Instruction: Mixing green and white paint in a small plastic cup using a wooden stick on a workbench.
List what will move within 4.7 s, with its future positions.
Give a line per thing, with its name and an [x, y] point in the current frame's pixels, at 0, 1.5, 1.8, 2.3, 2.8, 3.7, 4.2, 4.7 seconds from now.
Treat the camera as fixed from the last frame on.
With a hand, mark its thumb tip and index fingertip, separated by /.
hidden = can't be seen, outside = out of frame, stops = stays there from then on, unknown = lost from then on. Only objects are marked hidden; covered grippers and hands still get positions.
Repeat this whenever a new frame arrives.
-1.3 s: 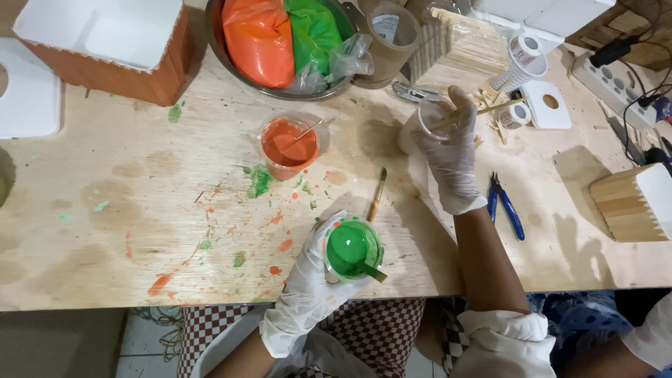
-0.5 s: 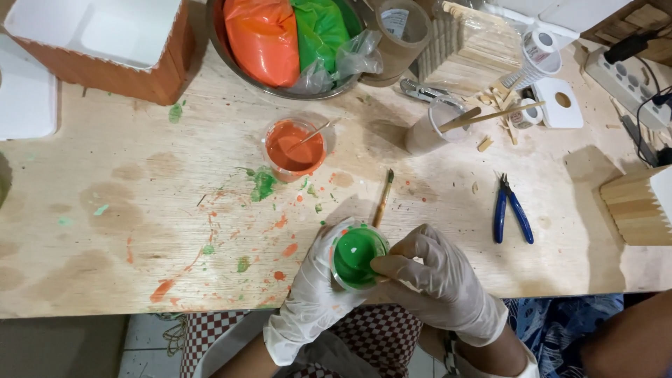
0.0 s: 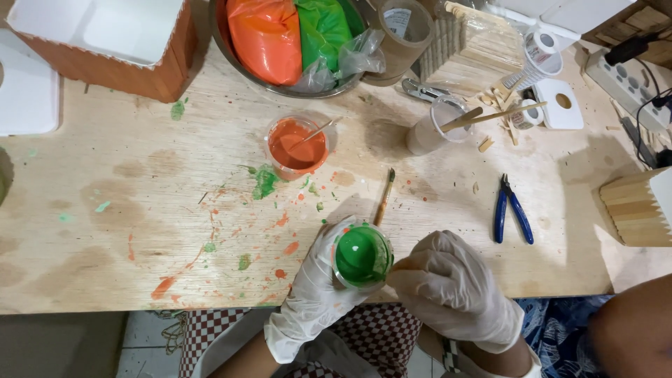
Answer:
green-stained wooden stirring stick: [381, 274] [380, 264] [388, 251] [395, 247] [393, 244] [371, 252] stops
left hand: [385, 281]/[356, 217] [361, 246]/[354, 216] [382, 284]/[360, 220] [360, 243]/[357, 218] [378, 282]/[354, 219] [343, 237]/[353, 217] [356, 243]/[355, 216] [350, 232]/[353, 216]
right hand: [398, 279]/[393, 281] [386, 256]/[415, 250] [401, 243]/[404, 245] [414, 239]/[426, 236] [413, 239]/[422, 259] [384, 254]/[381, 260] [383, 250]/[386, 261] [383, 254]/[386, 266]

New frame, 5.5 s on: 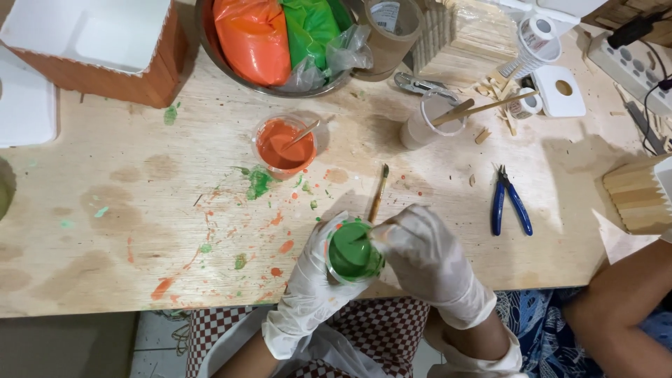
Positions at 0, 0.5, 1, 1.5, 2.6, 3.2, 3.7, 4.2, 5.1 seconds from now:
small plastic cup of green paint: [354, 251] [350, 250] [350, 252] [350, 251] [356, 256] [363, 266] [362, 261] [362, 257] [357, 258]
green-stained wooden stirring stick: [368, 234] [363, 247] [366, 247] [361, 247] [369, 240] [400, 253] [396, 251] [395, 241] [367, 249]
left hand: [359, 248]/[349, 212] [351, 238]/[345, 211] [343, 224]/[344, 214] [338, 221]/[346, 216] [378, 274]/[346, 220] [376, 278]/[355, 227] [379, 280]/[351, 224] [381, 280]/[349, 220] [373, 276]/[343, 202]
right hand: [396, 226]/[379, 236] [388, 237]/[374, 251] [387, 242]/[376, 261] [379, 247]/[374, 264] [370, 241]/[371, 245] [423, 250]/[418, 253] [419, 248]/[413, 253] [411, 240]/[419, 257] [378, 251]/[372, 246]

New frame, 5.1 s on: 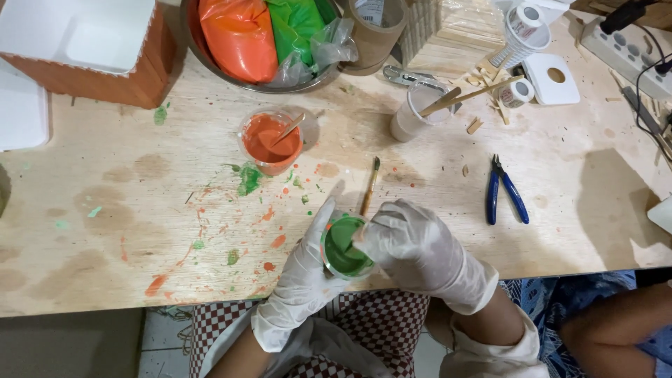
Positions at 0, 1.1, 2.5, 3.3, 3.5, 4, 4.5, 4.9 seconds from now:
small plastic cup of green paint: [348, 248] [348, 244] [342, 250] [343, 251] [342, 251] [343, 255] [348, 259] [348, 263]
green-stained wooden stirring stick: [356, 238] [357, 238] [352, 261] [359, 254] [353, 270] [353, 257] [408, 268] [400, 251]
left hand: [365, 266]/[332, 192] [349, 275]/[328, 198] [352, 241]/[353, 219] [361, 283]/[341, 213] [365, 289]/[343, 216] [348, 251]/[341, 216] [369, 284]/[348, 220] [367, 296]/[350, 222]
right hand: [367, 239]/[361, 235] [375, 229]/[359, 228] [350, 253]/[361, 266] [372, 245]/[392, 269] [363, 246]/[369, 281] [375, 248]/[374, 269] [487, 291]/[473, 277] [450, 244]/[448, 252]

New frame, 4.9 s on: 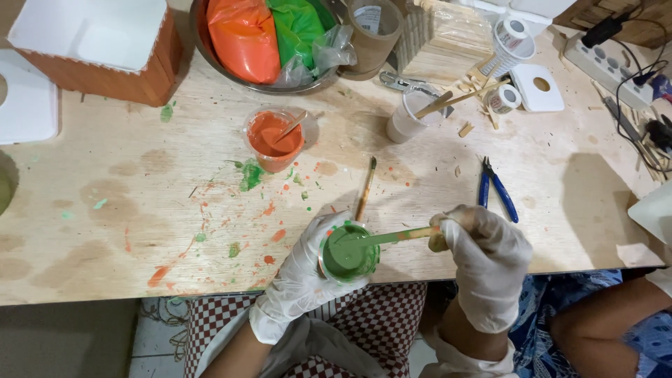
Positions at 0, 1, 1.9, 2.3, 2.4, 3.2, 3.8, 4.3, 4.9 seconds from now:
small plastic cup of green paint: [349, 253] [346, 244] [349, 246] [350, 244] [350, 247] [349, 241] stops
green-stained wooden stirring stick: [399, 236] [388, 234] [367, 232] [369, 231] [368, 233] [354, 232] [353, 232] [360, 233] [365, 231]
clear plastic cup of white paint with sticks: [415, 114] [415, 114] [413, 109] [413, 152] [404, 178] [387, 191] [387, 186] [399, 196] [409, 112]
left hand: [366, 285]/[351, 214] [352, 213]/[351, 217] [368, 273]/[346, 208] [366, 279]/[348, 207] [359, 262]/[346, 210] [363, 258]/[350, 205] [346, 215]/[352, 185] [343, 206]/[346, 212] [339, 209]/[365, 207]
right hand: [445, 229]/[443, 237] [414, 231]/[416, 225] [445, 87]/[425, 102] [391, 143]/[443, 132] [462, 208]/[420, 145] [422, 230]/[397, 195] [430, 238]/[418, 231] [429, 168]/[398, 155] [383, 136]/[438, 78]

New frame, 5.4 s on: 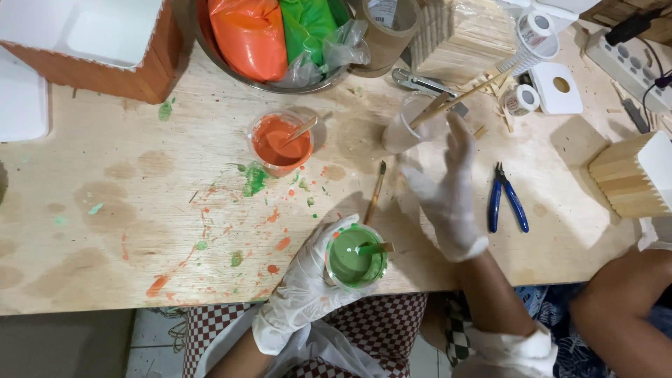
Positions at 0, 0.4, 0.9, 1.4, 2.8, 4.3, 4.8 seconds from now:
green-stained wooden stirring stick: [375, 249] [371, 249] [369, 254] [359, 244] [361, 242] [368, 243] [365, 262]
left hand: [351, 231]/[356, 216] [373, 294]/[353, 224] [367, 273]/[355, 219] [378, 288]/[359, 225] [371, 291]/[352, 218] [347, 222]/[359, 224] [348, 223]/[354, 221]
right hand: [399, 161]/[452, 113] [384, 248]/[385, 239] [380, 257]/[380, 257] [374, 263]/[366, 260] [381, 249]/[375, 248] [390, 236]/[397, 255] [381, 248]/[397, 278]

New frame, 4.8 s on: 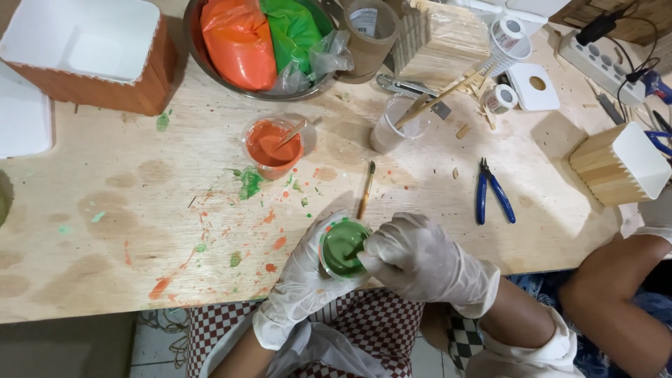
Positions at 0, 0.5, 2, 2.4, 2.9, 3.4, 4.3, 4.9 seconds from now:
green-stained wooden stirring stick: [356, 251] [363, 234] [358, 235] [345, 257] [346, 250] [352, 255] [358, 244] [359, 252]
left hand: [340, 218]/[346, 217] [349, 236]/[349, 217] [338, 216]/[350, 218] [340, 224]/[358, 218] [339, 226]/[349, 212] [338, 227]/[340, 208] [363, 271]/[342, 217] [328, 217]/[343, 230]
right hand: [370, 236]/[386, 264] [381, 239]/[399, 269] [374, 234]/[365, 241] [352, 240]/[346, 245] [359, 241]/[355, 246] [369, 258]/[364, 243] [381, 239]/[375, 241] [386, 240]/[379, 244]

